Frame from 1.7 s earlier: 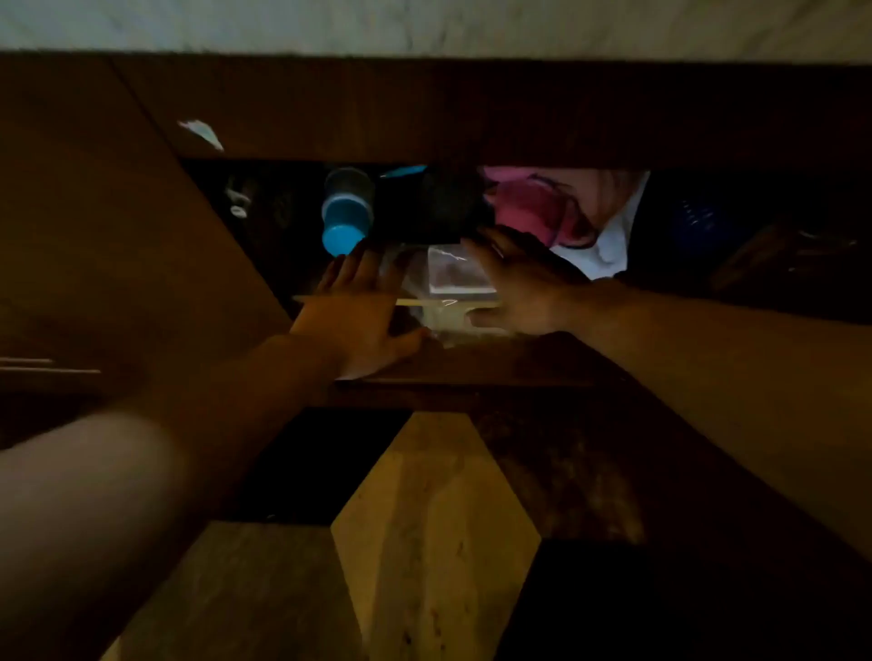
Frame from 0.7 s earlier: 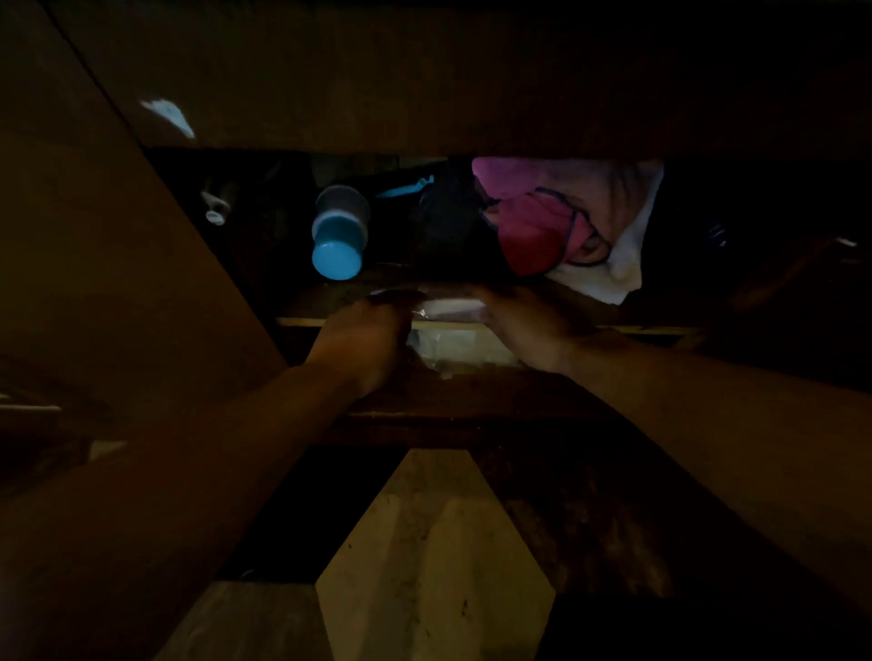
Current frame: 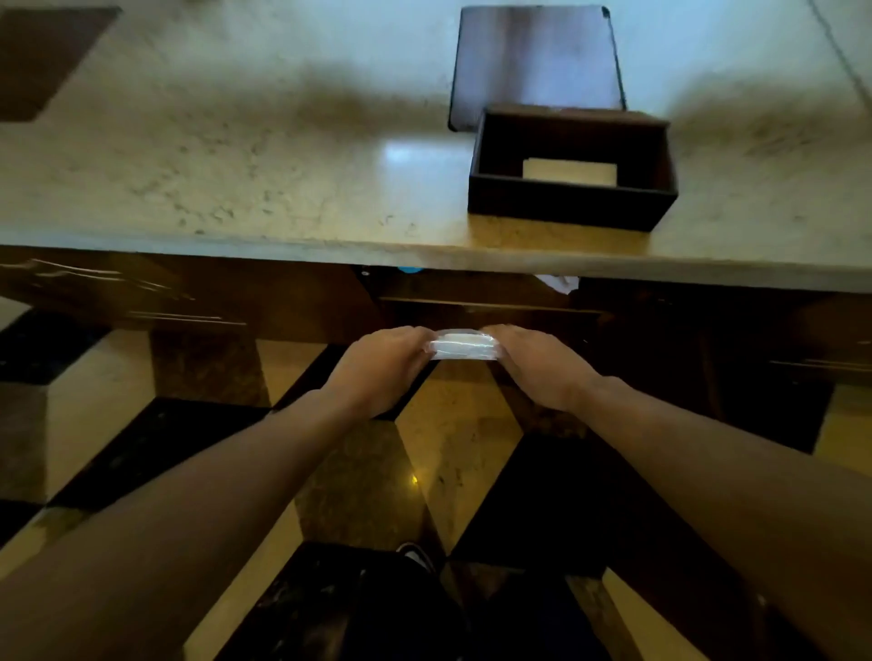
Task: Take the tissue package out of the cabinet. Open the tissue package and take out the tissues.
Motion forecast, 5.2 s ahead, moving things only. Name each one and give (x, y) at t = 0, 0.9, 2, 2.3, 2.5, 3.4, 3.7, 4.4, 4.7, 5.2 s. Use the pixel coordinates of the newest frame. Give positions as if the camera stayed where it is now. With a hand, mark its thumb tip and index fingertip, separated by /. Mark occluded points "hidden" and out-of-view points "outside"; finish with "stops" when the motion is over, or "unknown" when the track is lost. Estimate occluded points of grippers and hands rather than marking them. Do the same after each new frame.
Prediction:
clear plastic zip bag: (463, 345) (499, 231) (382, 88) (411, 78) (427, 96) (414, 53) (403, 54) (406, 74) (409, 68) (419, 64)
stack of white tissues: (463, 346) (514, 265) (385, 95) (410, 89) (434, 108) (426, 61) (414, 63) (412, 72) (411, 76) (418, 57)
left hand: (434, 351)/(436, 333) (438, 148)/(440, 156) (347, 36)/(340, 28) (368, 24)/(365, 63) (410, 36)/(415, 88) (398, 28)/(406, 71) (386, 36)/(397, 66) (392, 54)/(405, 74) (391, 57)/(403, 67) (364, 60)/(360, 74)
right hand: (495, 356)/(477, 334) (556, 244)/(540, 258) (394, 44)/(391, 53) (429, 58)/(426, 57) (430, 67)/(426, 70) (392, 31)/(404, 31) (391, 41)/(397, 24) (403, 49)/(406, 73) (413, 47)/(422, 59) (450, 20)/(471, 31)

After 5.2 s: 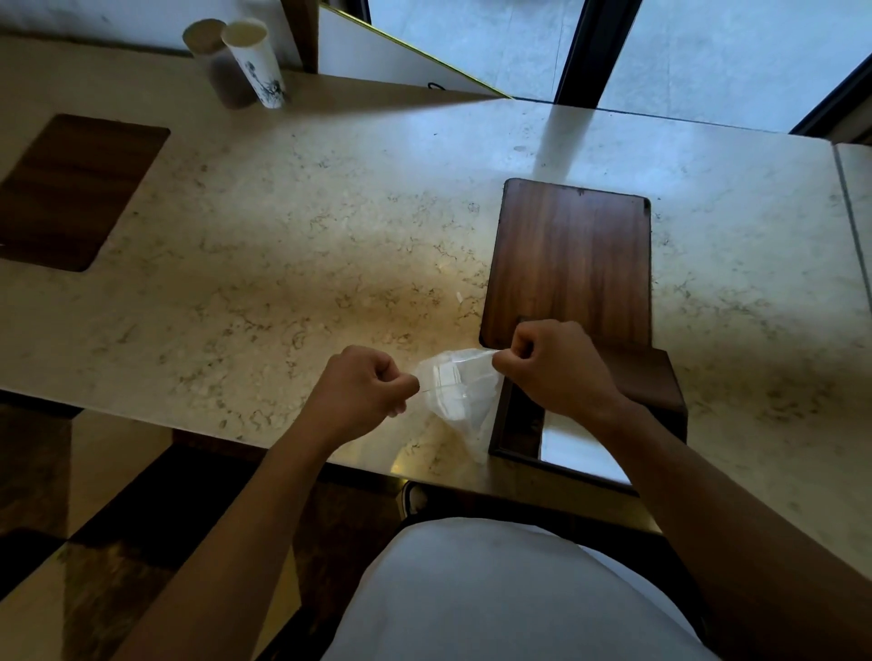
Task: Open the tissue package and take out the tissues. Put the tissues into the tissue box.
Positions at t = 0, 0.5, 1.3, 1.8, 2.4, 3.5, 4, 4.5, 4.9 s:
clear plastic zip bag: (461, 395) (461, 388) (465, 392) (465, 366) (492, 413) (490, 406) (416, 381) (420, 393) (435, 391)
stack of white tissues: (461, 387) (462, 389) (465, 392) (448, 369) (465, 412) (493, 403) (557, 392) (565, 402) (581, 411)
left hand: (410, 379)/(405, 399) (446, 373)/(452, 399) (452, 363)/(453, 408) (426, 382)/(448, 412) (461, 406)/(467, 388) (448, 381)/(464, 387) (375, 376)/(388, 378) (394, 411)/(387, 456) (496, 383)/(491, 431)
right hand: (495, 350)/(513, 365) (456, 360)/(445, 354) (449, 389)/(480, 375) (469, 358)/(479, 369) (530, 407)/(523, 398) (525, 408)/(521, 395) (589, 399)/(587, 387) (594, 410)/(593, 397) (614, 420)/(610, 405)

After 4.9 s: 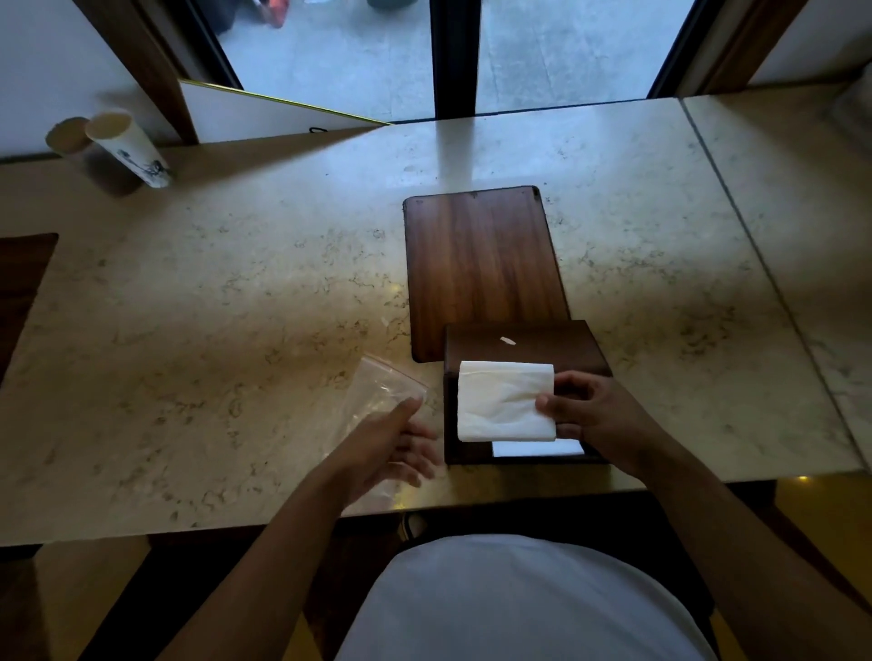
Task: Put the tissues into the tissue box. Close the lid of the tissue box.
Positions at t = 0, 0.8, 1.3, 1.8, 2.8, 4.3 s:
stack of white tissues: (505, 401) (533, 415) (530, 422) stops
left hand: (422, 397)/(434, 443) (502, 407)/(506, 399) (502, 411)/(493, 414) (500, 406)/(489, 416) (333, 418)/(323, 406) (444, 352)/(438, 340)
right hand: (538, 400)/(534, 387) (566, 408)/(560, 404) (567, 419)/(565, 421) (571, 413)/(572, 418) (398, 437)/(413, 448) (593, 338)/(596, 340)

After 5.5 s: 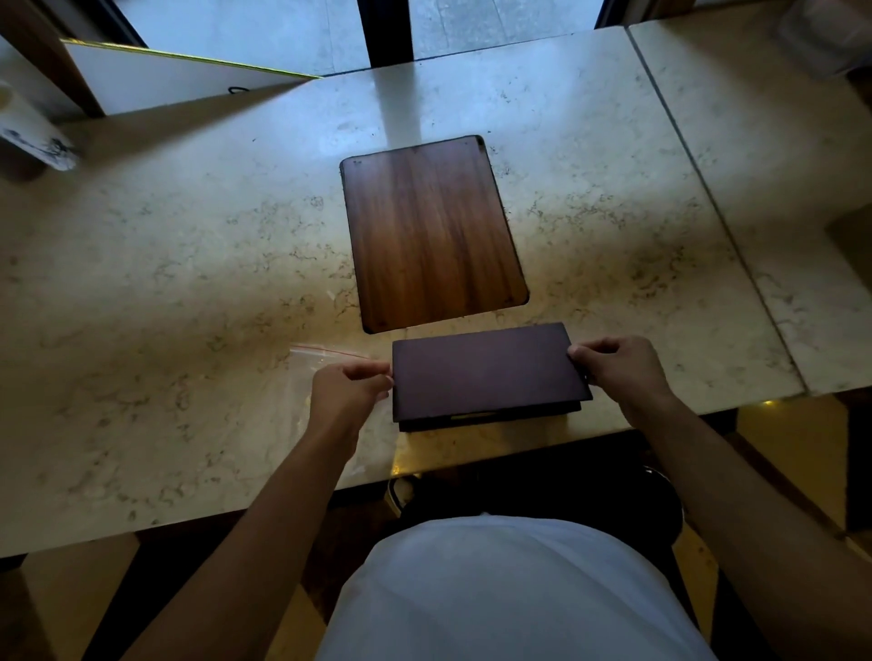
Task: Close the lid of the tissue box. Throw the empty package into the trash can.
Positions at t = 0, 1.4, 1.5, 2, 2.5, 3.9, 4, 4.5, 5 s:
clear plastic zip bag: (305, 402) (305, 402) (305, 402) (305, 402) (305, 402) (305, 402) (316, 415) (285, 447) (301, 421)
dark brown tissue box: (488, 376) (469, 357) (465, 343) (471, 350) (466, 352) (473, 347) stops
left hand: (386, 385)/(390, 369) (369, 313)/(388, 334) (353, 310)/(376, 327) (379, 368)/(370, 342) (385, 379)/(378, 347) (291, 410)/(275, 399) (295, 409)/(281, 402) (278, 425)/(276, 441) (284, 423)/(298, 418)
right hand: (571, 349)/(572, 354) (579, 300)/(549, 326) (581, 296)/(552, 318) (550, 346)/(557, 316) (543, 342)/(540, 311) (353, 431)/(362, 434) (351, 434)/(357, 438) (332, 405)/(333, 416) (358, 376)/(357, 380)

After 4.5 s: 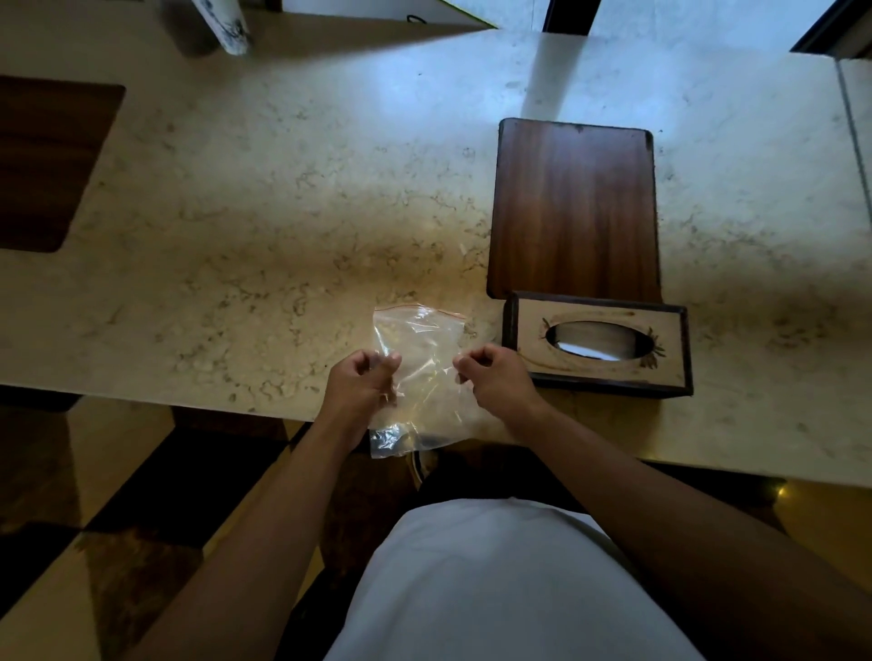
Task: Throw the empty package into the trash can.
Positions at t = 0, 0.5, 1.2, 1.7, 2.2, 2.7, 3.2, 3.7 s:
clear plastic zip bag: (422, 379) (454, 359) (513, 378) (518, 369) (559, 358) (727, 399) outside outside
left hand: (399, 357)/(392, 371) (414, 357)/(424, 356) (452, 348)/(465, 347) (488, 351)/(485, 347) (506, 346)/(508, 348) (654, 367)/(659, 369) outside (830, 568)/(836, 576)
right hand: (459, 355)/(457, 365) (501, 333)/(496, 337) (552, 351)/(538, 355) (542, 350)/(543, 323) (593, 332)/(585, 337) (748, 419)/(725, 416) outside outside/(853, 658)

